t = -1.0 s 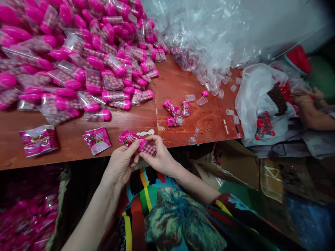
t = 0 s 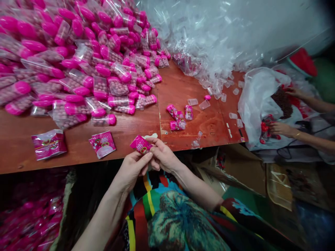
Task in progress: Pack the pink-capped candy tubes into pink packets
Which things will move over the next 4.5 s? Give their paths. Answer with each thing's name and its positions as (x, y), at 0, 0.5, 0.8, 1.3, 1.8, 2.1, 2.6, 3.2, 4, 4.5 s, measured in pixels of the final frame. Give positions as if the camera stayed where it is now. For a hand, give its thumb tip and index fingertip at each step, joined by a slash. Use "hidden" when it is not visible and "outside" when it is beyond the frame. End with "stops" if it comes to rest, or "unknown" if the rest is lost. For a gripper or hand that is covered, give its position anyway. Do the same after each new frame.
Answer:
pink-capped candy tube: (142, 146) (170, 124) (162, 119) stops
pink printed packet: (140, 144) (170, 123) (162, 119) stops
pink-capped candy tube: (104, 121) (104, 121) (104, 121) (132, 121) (156, 132) (156, 134) (152, 139) (151, 139) (146, 147) (145, 146)
pink printed packet: (103, 144) (103, 144) (100, 141) (102, 141) (132, 143) (135, 142) (136, 143) (136, 146) (133, 145) (136, 145)
left hand: (153, 153)/(153, 160) (127, 153)/(131, 150) (110, 152)/(110, 136) (111, 152)/(112, 140) (138, 148)/(135, 143) (143, 146)/(133, 146) (144, 146)/(137, 154) (145, 146)/(141, 154) (137, 141)/(137, 155) (150, 147)/(146, 160)
right hand: (151, 148)/(146, 141) (172, 128)/(178, 118) (122, 122)/(114, 119) (131, 127)/(133, 122) (158, 137)/(156, 133) (160, 138)/(160, 132) (145, 141)/(147, 135) (141, 143)/(147, 135) (148, 150)/(147, 144) (145, 154)/(145, 140)

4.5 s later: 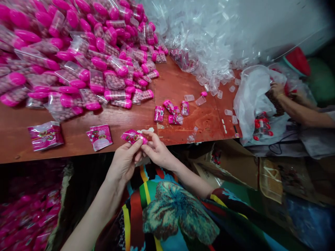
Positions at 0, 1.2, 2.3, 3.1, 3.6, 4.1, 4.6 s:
pink-capped candy tube: (140, 139) (149, 134) (176, 112) stops
pink printed packet: (132, 137) (147, 132) (176, 112) stops
pink-capped candy tube: (121, 103) (121, 103) (133, 109) (155, 155) (150, 137) (151, 132) (157, 131)
pink printed packet: hidden hidden (126, 132) (131, 140) (135, 136) (142, 133) (141, 132)
left hand: (145, 139)/(141, 152) (149, 146)/(151, 153) (134, 142)/(132, 135) (134, 144)/(134, 155) (142, 147)/(140, 150) (131, 133)/(134, 135) (137, 134)/(136, 137)
right hand: (141, 146)/(141, 133) (154, 140)/(148, 132) (134, 109)/(132, 107) (157, 144)/(151, 144) (141, 142)/(145, 127) (149, 134)/(144, 124) (147, 134)/(148, 124)

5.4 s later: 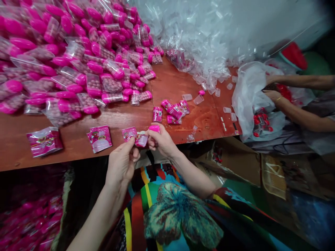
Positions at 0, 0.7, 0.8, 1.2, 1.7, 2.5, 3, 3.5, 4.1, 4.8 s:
pink-capped candy tube: (154, 131) (144, 141) (144, 141) (143, 143) (141, 144) (142, 143) (162, 134) (180, 125) stops
pink printed packet: (141, 140) (136, 140) (136, 139) (134, 139) (130, 138) (138, 142) (160, 133) (180, 125) stops
pink printed packet: (129, 134) (129, 134) (129, 134) (129, 134) (129, 134) (129, 134) (129, 134) (127, 148) (128, 145) (124, 126)
left hand: (138, 138)/(135, 147) (135, 136)/(137, 152) (138, 136)/(139, 152) (138, 138)/(143, 153) (138, 137)/(136, 154) (146, 144)/(143, 158) (144, 149)/(145, 151) (129, 150)/(131, 158) (133, 146)/(134, 154) (132, 129)/(130, 140)
right hand: (148, 132)/(150, 126) (143, 143)/(141, 135) (142, 145)/(141, 134) (142, 146)/(138, 135) (145, 149)/(142, 135) (147, 149)/(143, 138) (174, 125)/(177, 115) (137, 153)/(131, 149) (135, 144)/(137, 132) (132, 126)/(134, 132)

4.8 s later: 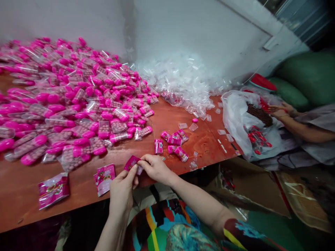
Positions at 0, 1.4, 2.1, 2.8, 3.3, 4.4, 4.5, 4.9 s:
pink-capped candy tube: (146, 131) (152, 153) (150, 170) (148, 174) (147, 177) (171, 161) stops
pink printed packet: (133, 165) (131, 171) (136, 170) (136, 172) (134, 172) (171, 161) stops
pink printed packet: (106, 178) (106, 178) (106, 178) (106, 178) (106, 178) (108, 176) (108, 175) (119, 170)
left hand: (139, 165)/(137, 177) (135, 167)/(132, 174) (139, 168)/(137, 174) (148, 172)/(146, 186) (148, 174)/(145, 184) unknown
right hand: (138, 162)/(140, 167) (150, 154)/(146, 144) (149, 171)/(147, 161) (146, 181)/(144, 165) (148, 183)/(145, 168) (151, 146)/(147, 143) (144, 136)/(144, 134) (140, 145)/(139, 141)

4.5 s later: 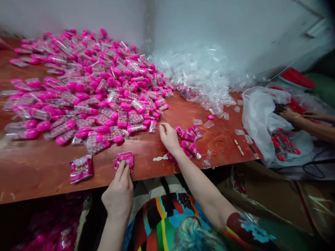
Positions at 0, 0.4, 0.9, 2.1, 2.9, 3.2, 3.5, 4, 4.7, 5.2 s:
pink-capped candy tube: (153, 127) (155, 131) (164, 157) (160, 167) (161, 175) (160, 176) (160, 175) (157, 172) (156, 172) (157, 168)
pink printed packet: (125, 162) (135, 158) (152, 167) (146, 171) (148, 170) (146, 170) (147, 167) (147, 170) (151, 168) (156, 168)
left hand: (128, 172)/(131, 162) (138, 170)/(141, 159) (153, 173)/(150, 170) (148, 170)/(145, 181) (159, 172)/(155, 188) (156, 173)/(154, 190) (158, 173)/(158, 181) (158, 173)/(159, 186) (159, 172)/(161, 185) (164, 174)/(163, 185)
right hand: (159, 128)/(159, 126) (155, 137)/(153, 133) (155, 166)/(159, 159) (162, 169)/(157, 161) (157, 183)/(156, 167) (161, 177)/(154, 165) (157, 182)/(155, 162) (165, 169)/(158, 163) (162, 171)/(157, 163) (163, 171)/(156, 165)

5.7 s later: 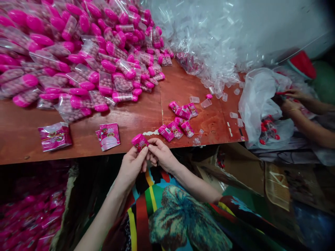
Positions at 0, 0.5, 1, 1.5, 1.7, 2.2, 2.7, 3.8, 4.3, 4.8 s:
pink-capped candy tube: (141, 144) (140, 145) (141, 144) (161, 112) stops
pink printed packet: (140, 142) (138, 143) (140, 143) (161, 112) stops
pink-capped candy tube: hidden hidden hidden hidden hidden hidden hidden (118, 98) (133, 132) (134, 135)
pink printed packet: (109, 137) (109, 137) (109, 137) (109, 137) (107, 135) (108, 136) (115, 131) (106, 119) (113, 127) (118, 128)
left hand: (150, 148)/(147, 153) (148, 147)/(138, 134) (150, 144)/(143, 135) (136, 133)/(135, 123) (113, 149)/(112, 140) (115, 153)/(114, 144) (119, 133)/(120, 136) (108, 119)/(107, 128) (115, 126)/(112, 135) (121, 129)/(116, 136)
right hand: (148, 146)/(146, 144) (147, 158)/(143, 139) (149, 156)/(146, 139) (156, 136)/(152, 130) (115, 131)/(119, 129) (111, 125)/(109, 126) (117, 127)/(114, 131) (120, 102)/(117, 98) (135, 130)/(131, 129) (140, 133)/(132, 132)

